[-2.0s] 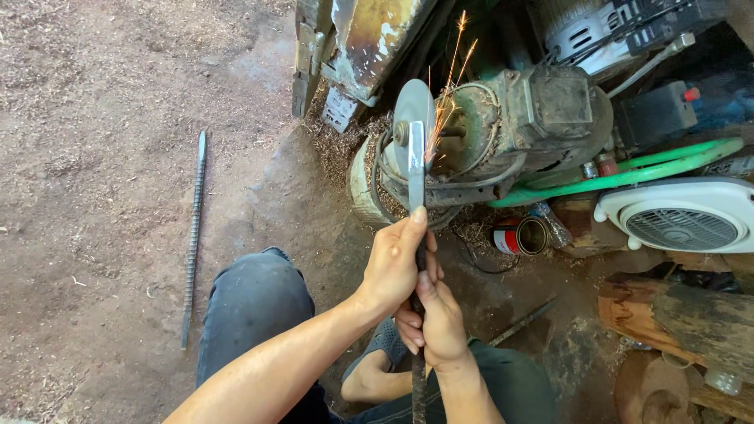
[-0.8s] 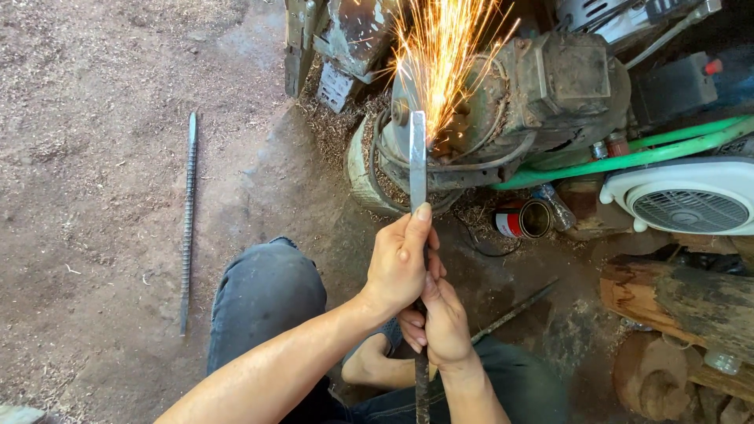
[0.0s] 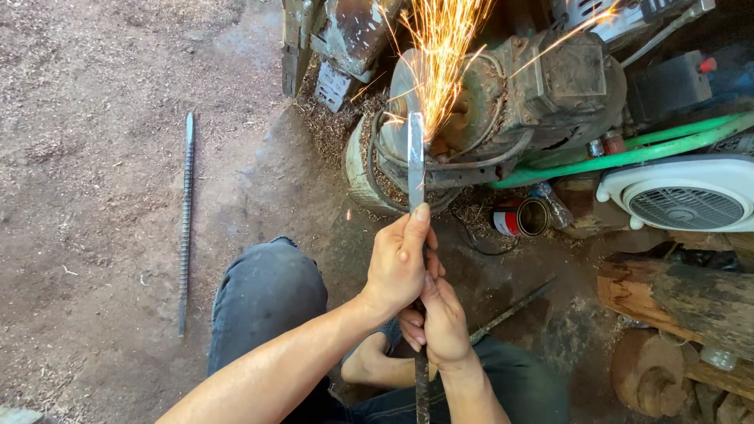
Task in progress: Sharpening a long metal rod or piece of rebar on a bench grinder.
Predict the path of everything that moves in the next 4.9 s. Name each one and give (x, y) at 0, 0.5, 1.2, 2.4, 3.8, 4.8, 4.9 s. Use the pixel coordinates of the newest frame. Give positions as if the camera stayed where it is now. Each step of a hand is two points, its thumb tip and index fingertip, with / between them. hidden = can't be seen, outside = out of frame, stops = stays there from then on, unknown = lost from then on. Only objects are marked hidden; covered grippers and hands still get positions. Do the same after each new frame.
right hand: (429, 271)/(404, 281) (430, 273)/(405, 283) (426, 276)/(404, 289) (424, 281)/(401, 294) (428, 277)/(401, 286) (424, 280)/(401, 297) (425, 279)/(401, 295)

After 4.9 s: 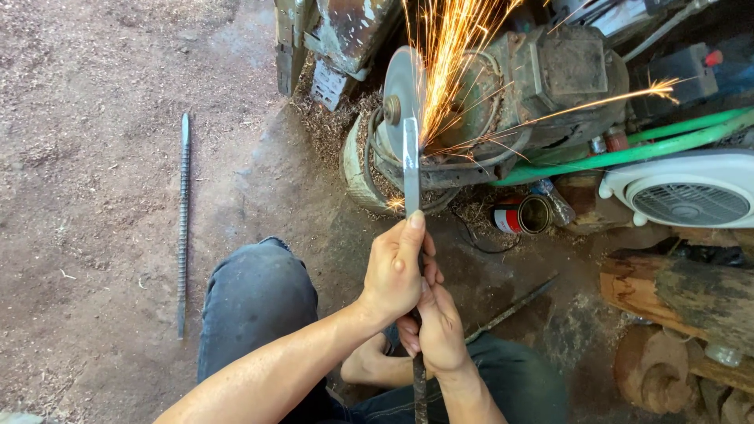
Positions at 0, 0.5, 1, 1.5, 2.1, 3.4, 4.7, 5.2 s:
right hand: (425, 278)/(400, 295) (425, 264)/(398, 278) (429, 267)/(400, 280) (433, 270)/(405, 283) stops

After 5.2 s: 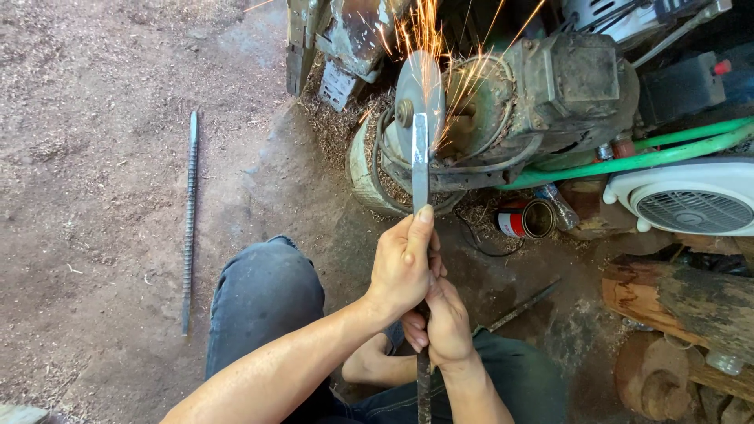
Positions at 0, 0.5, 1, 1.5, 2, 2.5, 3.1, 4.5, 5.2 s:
long rebar rod with flattened tip: (424, 266) (423, 265) (423, 264) (423, 267) (399, 276) (404, 282) (408, 279) (420, 258) (419, 264)
left hand: (426, 209)/(434, 248) (423, 209)/(431, 248) (424, 208)/(432, 248) (424, 212)/(432, 250) (436, 266)/(411, 294) (431, 293)/(403, 313) (438, 259)/(419, 291) (421, 200)/(427, 240) (418, 206)/(425, 246)
right hand: (433, 273)/(408, 289) (434, 270)/(404, 284) (435, 271)/(408, 286) (435, 272)/(407, 286) (404, 325)/(394, 310) (395, 339)/(401, 314) (411, 310)/(396, 293) (433, 262)/(407, 274) (428, 267)/(404, 276)

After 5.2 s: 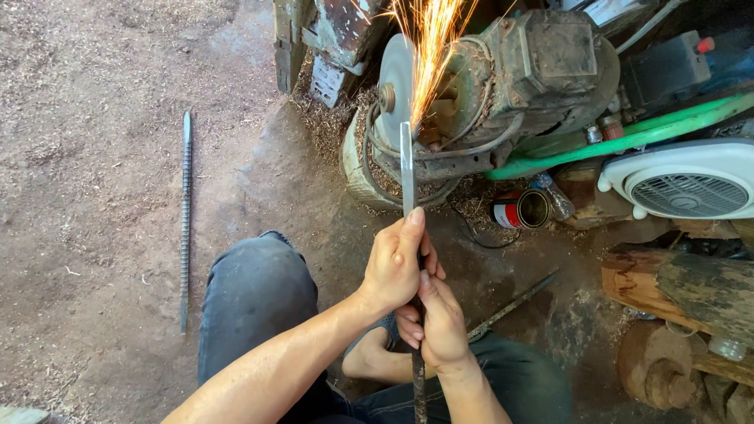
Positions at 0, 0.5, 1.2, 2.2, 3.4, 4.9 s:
long rebar rod with flattened tip: (418, 269) (417, 271) (413, 263) (414, 261) (393, 283) hidden
left hand: (414, 211)/(423, 250) (412, 214)/(421, 252) (409, 204)/(418, 243) (409, 203)/(418, 244) (418, 279)/(412, 303) unknown
right hand: (428, 272)/(404, 281) (426, 274)/(403, 287) (423, 265)/(401, 278) (423, 265)/(401, 274) (397, 326)/(388, 335) unknown

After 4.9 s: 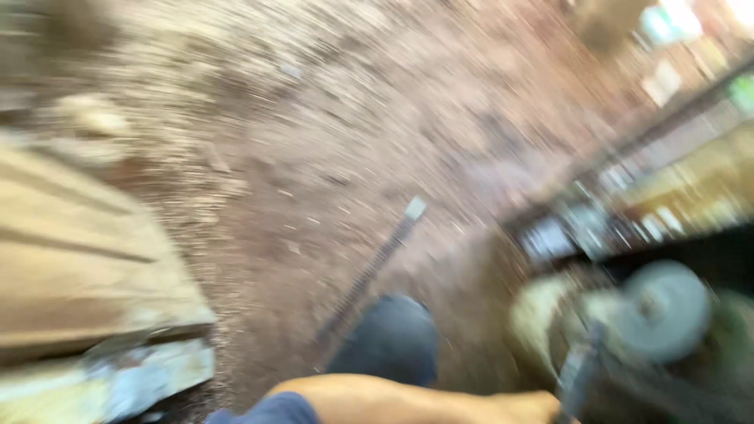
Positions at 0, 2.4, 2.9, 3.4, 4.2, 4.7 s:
long rebar rod with flattened tip: hidden outside (543, 405) (527, 367) (526, 375) (527, 376)

